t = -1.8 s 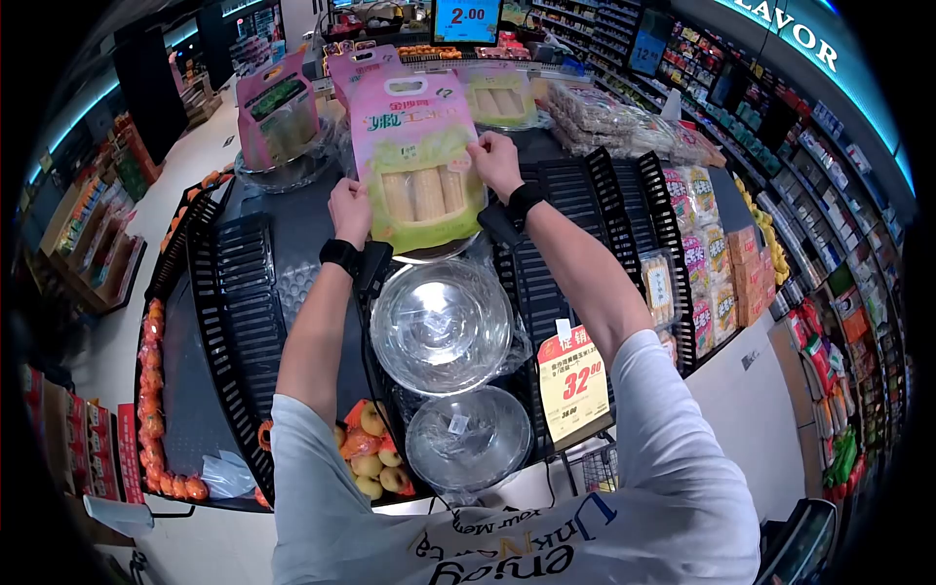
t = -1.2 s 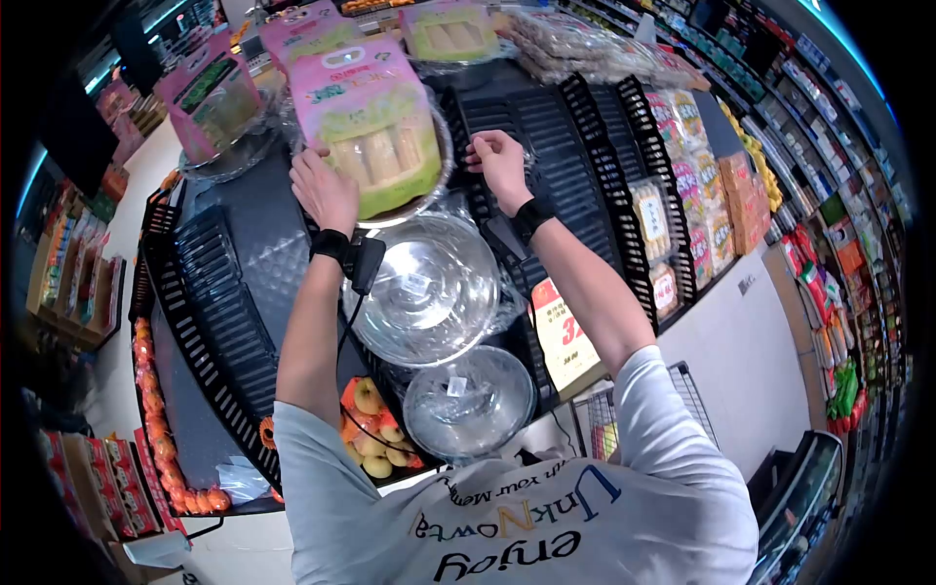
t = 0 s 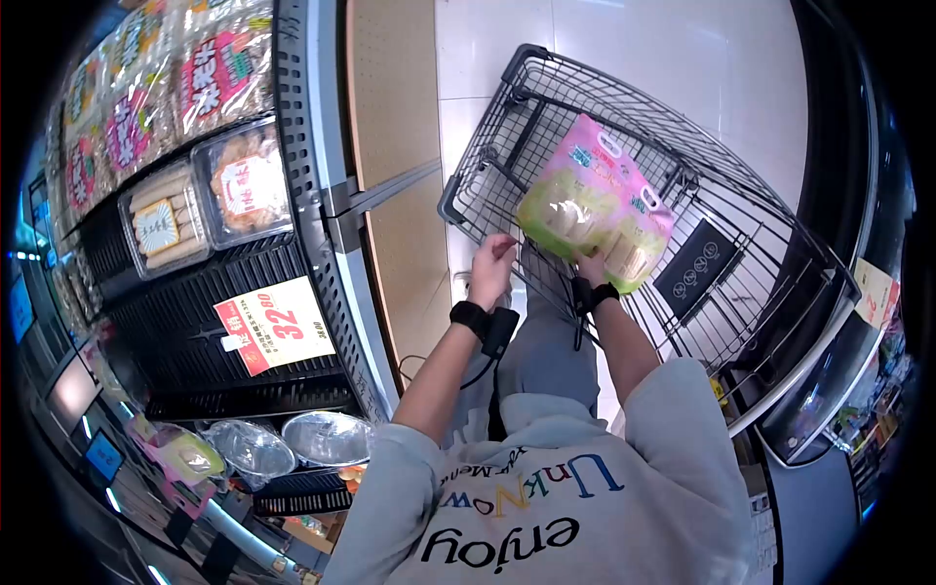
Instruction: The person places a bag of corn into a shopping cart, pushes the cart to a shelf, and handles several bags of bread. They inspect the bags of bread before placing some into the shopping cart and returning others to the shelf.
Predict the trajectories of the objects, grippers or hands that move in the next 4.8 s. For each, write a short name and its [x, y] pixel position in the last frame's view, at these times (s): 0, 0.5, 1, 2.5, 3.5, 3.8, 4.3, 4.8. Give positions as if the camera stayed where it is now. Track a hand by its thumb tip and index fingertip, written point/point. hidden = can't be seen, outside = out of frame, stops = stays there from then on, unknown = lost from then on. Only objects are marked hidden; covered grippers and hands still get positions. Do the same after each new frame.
pink and green bag of corn: [576, 193] [581, 184] [584, 188] [341, 349] [270, 430] [264, 442] [237, 479] [241, 456]
left hand: [512, 245]/[511, 238] [528, 206]/[520, 200] [545, 196]/[534, 185] [321, 385]/[320, 371] [281, 461]/[284, 456] [276, 468]/[280, 464] [261, 501]/[268, 500] [267, 481]/[272, 485]
right hand: [580, 245]/[590, 241] [611, 202]/[609, 216] [608, 211]/[610, 220] [385, 386]/[411, 357] [263, 452]/[282, 427] [249, 468]/[263, 445] [223, 495]/[221, 481] [229, 452]/[232, 444]

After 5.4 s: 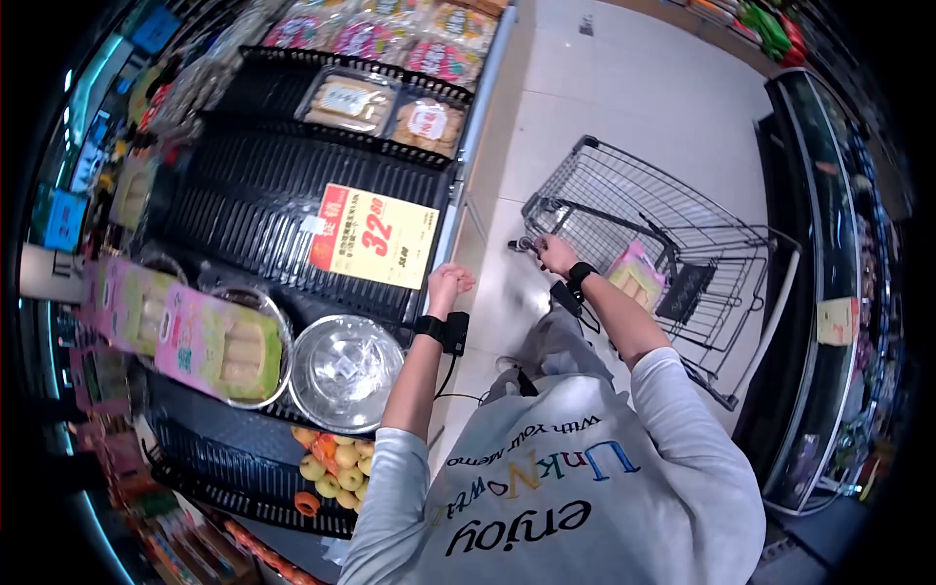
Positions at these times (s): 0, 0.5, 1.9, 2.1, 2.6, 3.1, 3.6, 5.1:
pink and green bag of corn: [636, 281] [642, 273] [638, 282] [638, 283] [615, 250] [596, 197] [541, 265] [388, 372]
left hand: [459, 266]/[461, 264] [575, 238]/[576, 241] [618, 278]/[616, 277] [622, 276]/[620, 275] [607, 246]/[605, 245] [604, 215]/[595, 211] [526, 305]/[515, 301] [395, 444]/[388, 441]
right hand: [543, 245]/[537, 244] [641, 293]/[638, 289] [645, 304]/[647, 309] [641, 309]/[643, 314] [623, 287]/[623, 288] [627, 224]/[623, 224] [574, 261]/[554, 258] [415, 335]/[407, 341]

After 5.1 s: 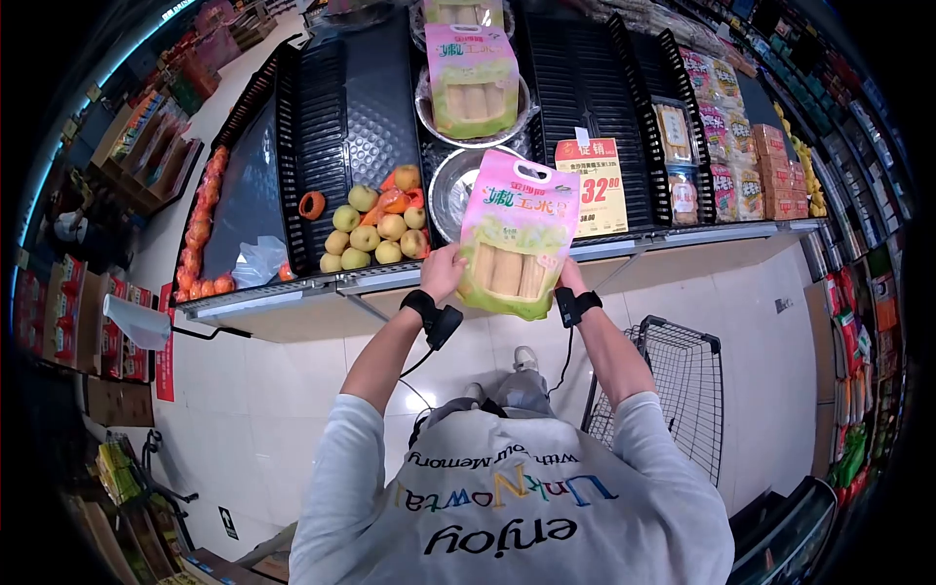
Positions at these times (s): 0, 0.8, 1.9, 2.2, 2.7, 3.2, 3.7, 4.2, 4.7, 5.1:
pink and green bag of corn: [518, 234] [487, 174] [487, 188] [487, 188] [487, 188] [487, 188] [487, 188] [487, 188] [487, 188] hidden
wire shopping cart: [658, 398] [658, 398] [657, 441] [651, 447] [566, 475] [438, 457] [306, 460] [222, 463] [173, 439] [144, 432]
left hand: [464, 257]/[462, 251] [450, 207]/[443, 210] [526, 417]/[532, 414] [398, 439]/[404, 436] [351, 472]/[365, 468] [264, 441]/[275, 440] [197, 443]/[203, 442] [168, 436]/[174, 434] [142, 423]/[147, 420] [128, 406]/[133, 403]
right hand: [553, 248]/[541, 244] [545, 156]/[526, 161] [596, 530]/[603, 532] [565, 532]/[582, 526] [428, 529]/[448, 525] [319, 537]/[334, 543] [225, 501]/[233, 505] [170, 482]/[176, 486] [143, 462]/[148, 464] [124, 443]/[128, 446]

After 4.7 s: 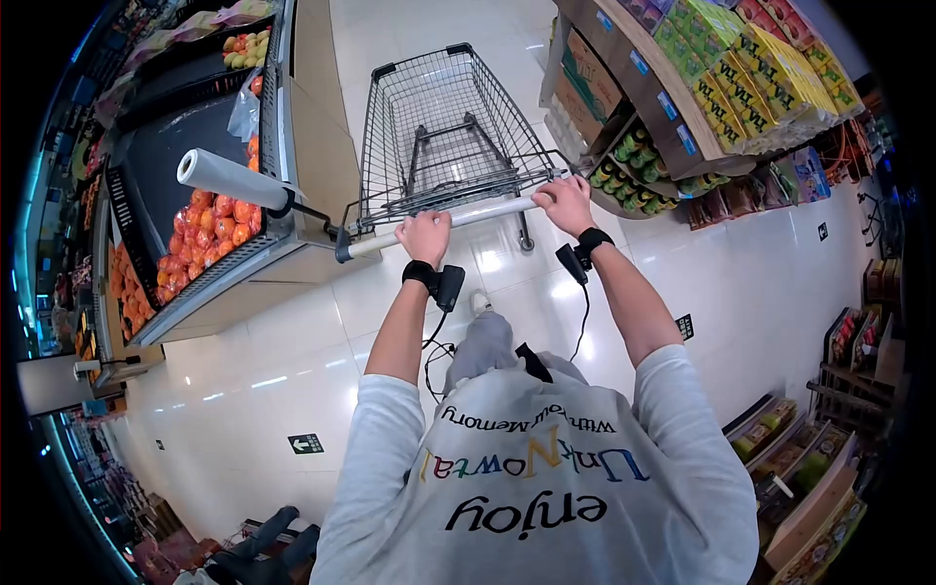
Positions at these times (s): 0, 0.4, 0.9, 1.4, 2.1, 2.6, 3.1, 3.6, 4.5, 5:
wire shopping cart: [443, 146] [523, 288] [514, 415] [495, 514] [536, 563] hidden hidden hidden hidden hidden
left hand: [445, 211]/[439, 215] [456, 323]/[449, 324] [439, 426]/[430, 423] [429, 497]/[424, 493] [620, 511]/[617, 508] [725, 517]/[729, 509] [777, 501]/[779, 491] [776, 499]/[777, 491] [779, 488]/[788, 481] [779, 483]/[787, 483]
right hand: [537, 194]/[540, 194] [561, 321]/[563, 315] [539, 439]/[547, 431] [468, 528]/[476, 519] [666, 529]/[663, 524] [658, 548]/[657, 546] [623, 573]/[620, 571] [628, 565]/[622, 563] [633, 557]/[630, 552] [635, 552]/[631, 548]

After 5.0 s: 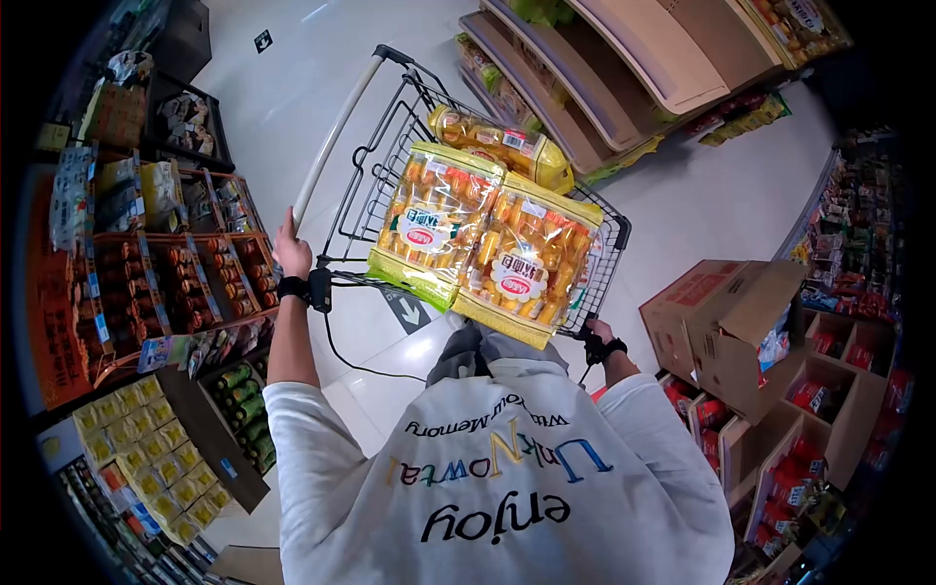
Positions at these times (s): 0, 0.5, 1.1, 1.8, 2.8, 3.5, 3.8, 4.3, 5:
wire shopping cart with bread bags: [468, 208] [467, 203] [500, 143] stops
yellow-edged bag of bread: [528, 262] [528, 262] [529, 187] [525, 145] [669, 162] [752, 279] [752, 295] [746, 298] [795, 234]
left hand: [296, 241]/[291, 206] [318, 250]/[297, 233] [450, 221]/[446, 207] [509, 157]/[501, 158] [661, 135]/[649, 127] [754, 240]/[745, 240] [759, 253]/[747, 258] [750, 254]/[739, 260] [788, 210]/[794, 198]
right hand: [586, 319]/[584, 322] [590, 282]/[589, 277] [575, 210]/[567, 216] [546, 186]/[565, 178] [699, 192]/[684, 189] [759, 305]/[754, 294] [759, 326]/[755, 312] [756, 331]/[752, 319] [787, 255]/[792, 253]

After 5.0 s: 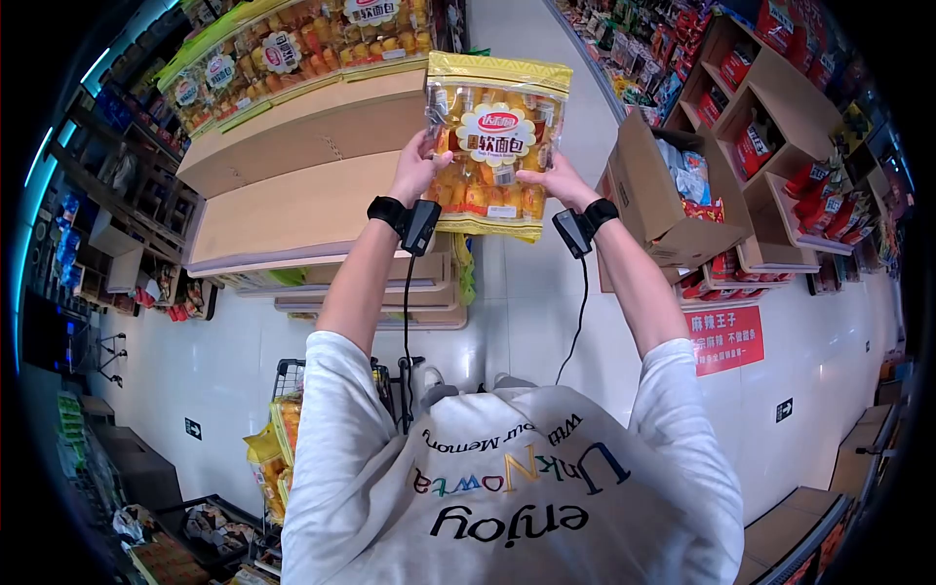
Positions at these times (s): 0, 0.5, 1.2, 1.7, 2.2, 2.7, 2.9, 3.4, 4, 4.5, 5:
wire shopping cart with bread bags: [314, 439] [314, 439] [314, 439] [319, 444] [331, 448] [344, 451] [343, 444] [350, 425] [351, 384] stops
yellow-edged bag of bread: [493, 145] [372, 99] [379, 132] stops
green-edged bag of bread: [311, 432] [311, 432] [311, 432] [311, 432] [311, 432] [311, 432] [311, 432] [311, 432] [402, 398] [353, 415] [264, 456]
left hand: [454, 152]/[441, 128] [335, 123]/[322, 104] [297, 179]/[292, 172] [368, 386]/[361, 377] [376, 375]/[368, 381] [436, 401]/[426, 403] [458, 428]/[449, 425] [383, 430]/[389, 424] [347, 435]/[351, 429] [303, 395]/[308, 388] [315, 449]/[319, 386]
right hand: [520, 171]/[525, 148] [382, 118]/[402, 90] [428, 170]/[443, 155] [530, 346]/[538, 336] [590, 474]/[594, 470] [522, 437]/[523, 433] [492, 432]/[494, 426] [471, 451]/[480, 441] [417, 423]/[439, 405] [412, 426]/[433, 412] [330, 413]/[321, 398]

